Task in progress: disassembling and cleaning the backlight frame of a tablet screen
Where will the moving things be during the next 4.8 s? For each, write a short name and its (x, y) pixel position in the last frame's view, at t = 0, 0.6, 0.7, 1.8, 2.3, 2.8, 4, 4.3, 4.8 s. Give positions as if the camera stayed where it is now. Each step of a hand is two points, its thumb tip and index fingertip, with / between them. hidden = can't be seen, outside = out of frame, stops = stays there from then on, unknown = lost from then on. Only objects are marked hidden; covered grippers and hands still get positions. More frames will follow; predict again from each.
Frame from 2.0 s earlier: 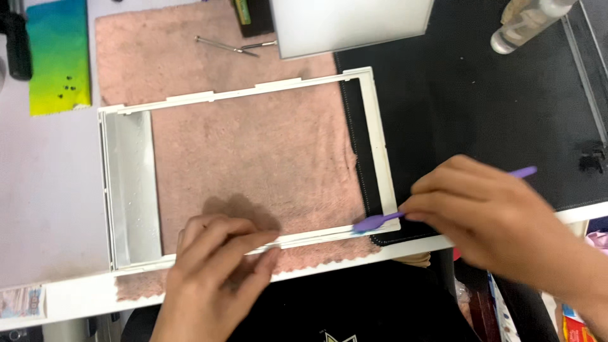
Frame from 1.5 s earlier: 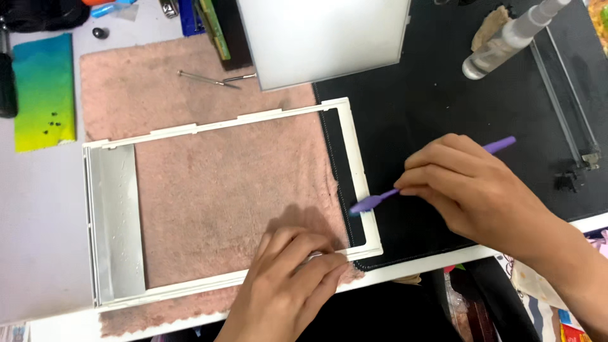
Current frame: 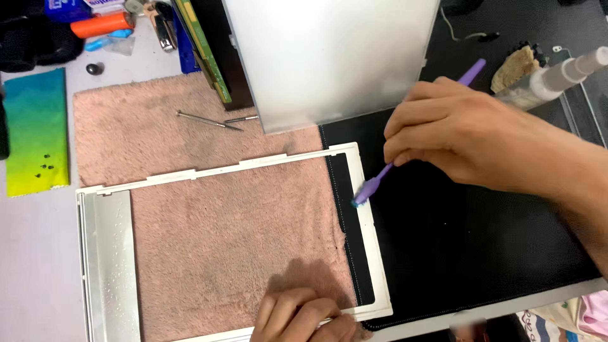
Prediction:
purple toothbrush: (419, 133) (390, 193) (391, 191) (401, 212) (403, 139) (406, 141) (140, 237) (163, 229) (208, 217)
white plastic backlight frame: (231, 255) (231, 257) (229, 259) (202, 287) (203, 276) (221, 289) (156, 330) (164, 321) (191, 312)
left hand: (367, 315)/(352, 323) (361, 318)/(356, 314) (367, 318)/(359, 326) outside outside (335, 339)/outside (28, 271)/(5, 243) (27, 270)/(6, 244) (38, 268)/(25, 241)
right hand: (409, 167)/(394, 185) (399, 198)/(385, 231) (396, 185)/(385, 210) (385, 222)/(370, 248) (378, 156)/(374, 165) (378, 160)/(369, 161) (135, 248)/(103, 249) (159, 241)/(130, 240) (196, 224)/(178, 222)

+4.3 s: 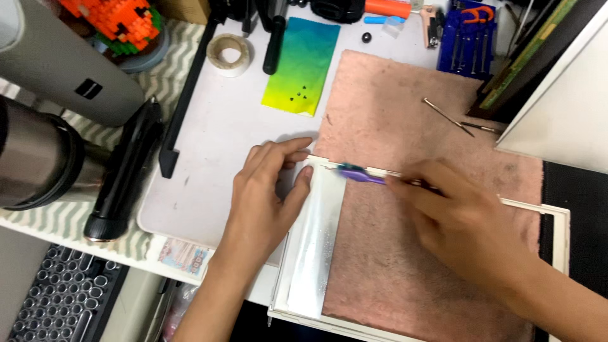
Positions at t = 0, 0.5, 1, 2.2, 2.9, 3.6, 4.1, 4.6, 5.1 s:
purple toothbrush: (426, 187) (468, 195) (492, 198) outside (576, 207) outside outside outside outside
white plastic backlight frame: (426, 261) (437, 265) (443, 265) (448, 264) (460, 265) (459, 261) (455, 259) (458, 262) (442, 262)
left hand: (306, 168)/(309, 142) (312, 171)/(318, 146) (320, 170)/(326, 152) (342, 160)/(346, 155) (478, 189)/(479, 185) (476, 192)/(488, 186) (474, 193)/(486, 187) (499, 199)/(519, 194) (500, 194)/(501, 199)
right hand: (407, 195)/(385, 183) (446, 196)/(431, 187) (474, 203)/(447, 192) outside (545, 201)/(521, 187) outside/(604, 213) outside (591, 213)/(565, 199) outside

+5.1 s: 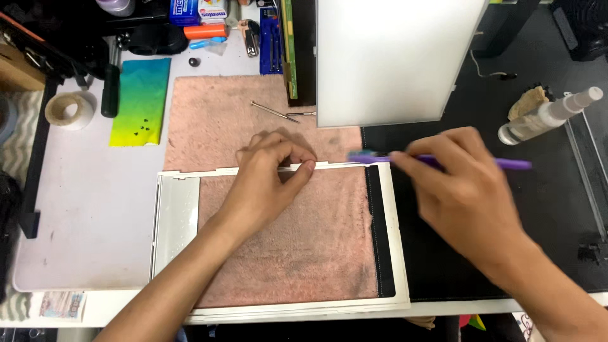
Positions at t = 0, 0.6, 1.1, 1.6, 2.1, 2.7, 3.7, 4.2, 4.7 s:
purple toothbrush: (439, 161) (427, 161) (398, 174) (415, 183) (423, 181) (474, 173) (468, 264) (482, 242) (529, 175)
left hand: (312, 166)/(315, 170) (313, 167)/(314, 168) (313, 167)/(315, 165) (314, 163)/(314, 163) (312, 162)/(313, 165) (321, 167)/(329, 152) (374, 160)/(384, 161) (339, 247)/(351, 227) (130, 209)/(137, 202)
right hand: (416, 159)/(392, 153) (412, 154)/(390, 156) (375, 166)/(359, 167) (388, 169)/(366, 161) (396, 167)/(377, 162) (447, 164)/(439, 159) (455, 276)/(433, 271) (471, 259)/(459, 250) (515, 180)/(508, 171)

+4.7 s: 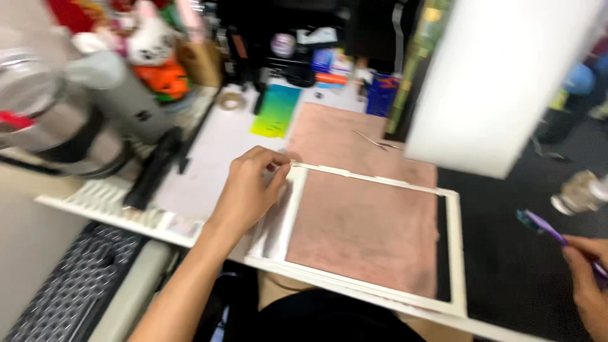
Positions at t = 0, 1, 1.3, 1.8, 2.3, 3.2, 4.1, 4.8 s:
purple toothbrush: (581, 256) (478, 190) (478, 199) stops
white plastic backlight frame: (365, 235) (365, 235) (365, 235) (365, 235) (365, 235) (346, 227) (355, 228) (352, 228)
crumpled beige wipe: (578, 186) (578, 186) (578, 186) (578, 186) (510, 237) (278, 162) (341, 172) (408, 186)
left hand: (285, 167)/(289, 165) (383, 182)/(383, 173) (396, 190)/(399, 174) (448, 275)/(441, 271) (301, 184)/(305, 179) (269, 169)/(275, 136) (272, 169)/(283, 139) (277, 169)/(284, 140)
right hand: (568, 249)/(561, 240) (470, 183)/(459, 181) (596, 217)/(584, 203) (605, 207)/outside (536, 261)/(532, 234) (293, 167)/(280, 163) (355, 176)/(349, 177) (423, 195)/(421, 202)

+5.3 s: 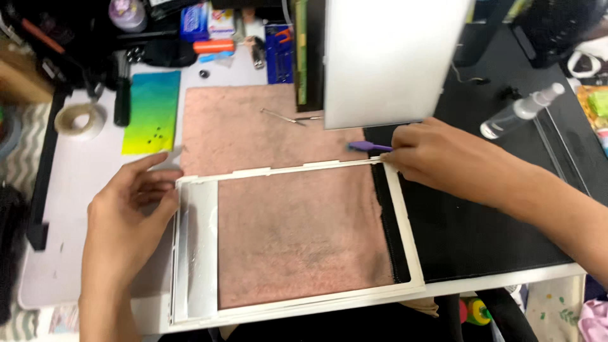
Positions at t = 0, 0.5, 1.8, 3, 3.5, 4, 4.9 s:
white plastic backlight frame: (292, 237) (313, 230) (302, 236) (300, 238) (299, 237) (296, 236) (287, 241)
crumpled beige wipe: (385, 159) (400, 162) (411, 222) (435, 284) (420, 298) (391, 312) (363, 311)
left hand: (173, 194)/(168, 156) (364, 200)/(385, 147) (391, 221)/(397, 172) (395, 331)/outside (369, 299)/(396, 306) (367, 300)/(396, 313) (241, 334)/(129, 316)
right hand: (398, 170)/(397, 167) (412, 164)/(393, 156) (440, 247)/(408, 221) (442, 282)/(422, 288) (440, 288)/(440, 309) (391, 304)/(404, 306) (374, 301)/(386, 312)

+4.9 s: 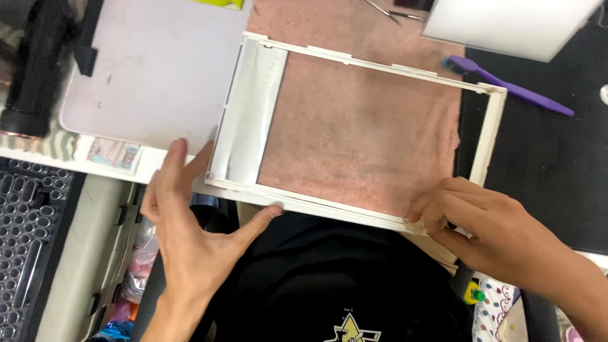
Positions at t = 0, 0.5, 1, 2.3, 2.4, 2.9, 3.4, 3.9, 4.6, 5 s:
white plastic backlight frame: (351, 135) (354, 134) (346, 136) (326, 141) (326, 136) (332, 141) (333, 145) (328, 141) (337, 133) (342, 134)
crumpled beige wipe: (416, 226) (381, 216) (293, 192) (256, 53) (252, 61) (235, 176) (240, 45) (227, 149) (262, 177) (233, 154)
left hand: (281, 211)/(181, 147) (267, 203)/(184, 148) (265, 203)/(189, 145) (232, 192)/(220, 181) (233, 192)/(221, 181) (234, 196)/(209, 172) (233, 196)/(192, 161) (233, 199)/(174, 149) (235, 198)/(219, 174) (235, 195)/(218, 170)
right hand: (426, 224)/(436, 238) (395, 210)/(408, 220) (296, 195)/(309, 195) (264, 61)/(254, 47) (262, 70)/(252, 58) (262, 182)/(232, 171) (243, 52)/(244, 51) (231, 159)/(218, 139) (286, 193)/(257, 184) (271, 157)/(222, 150)

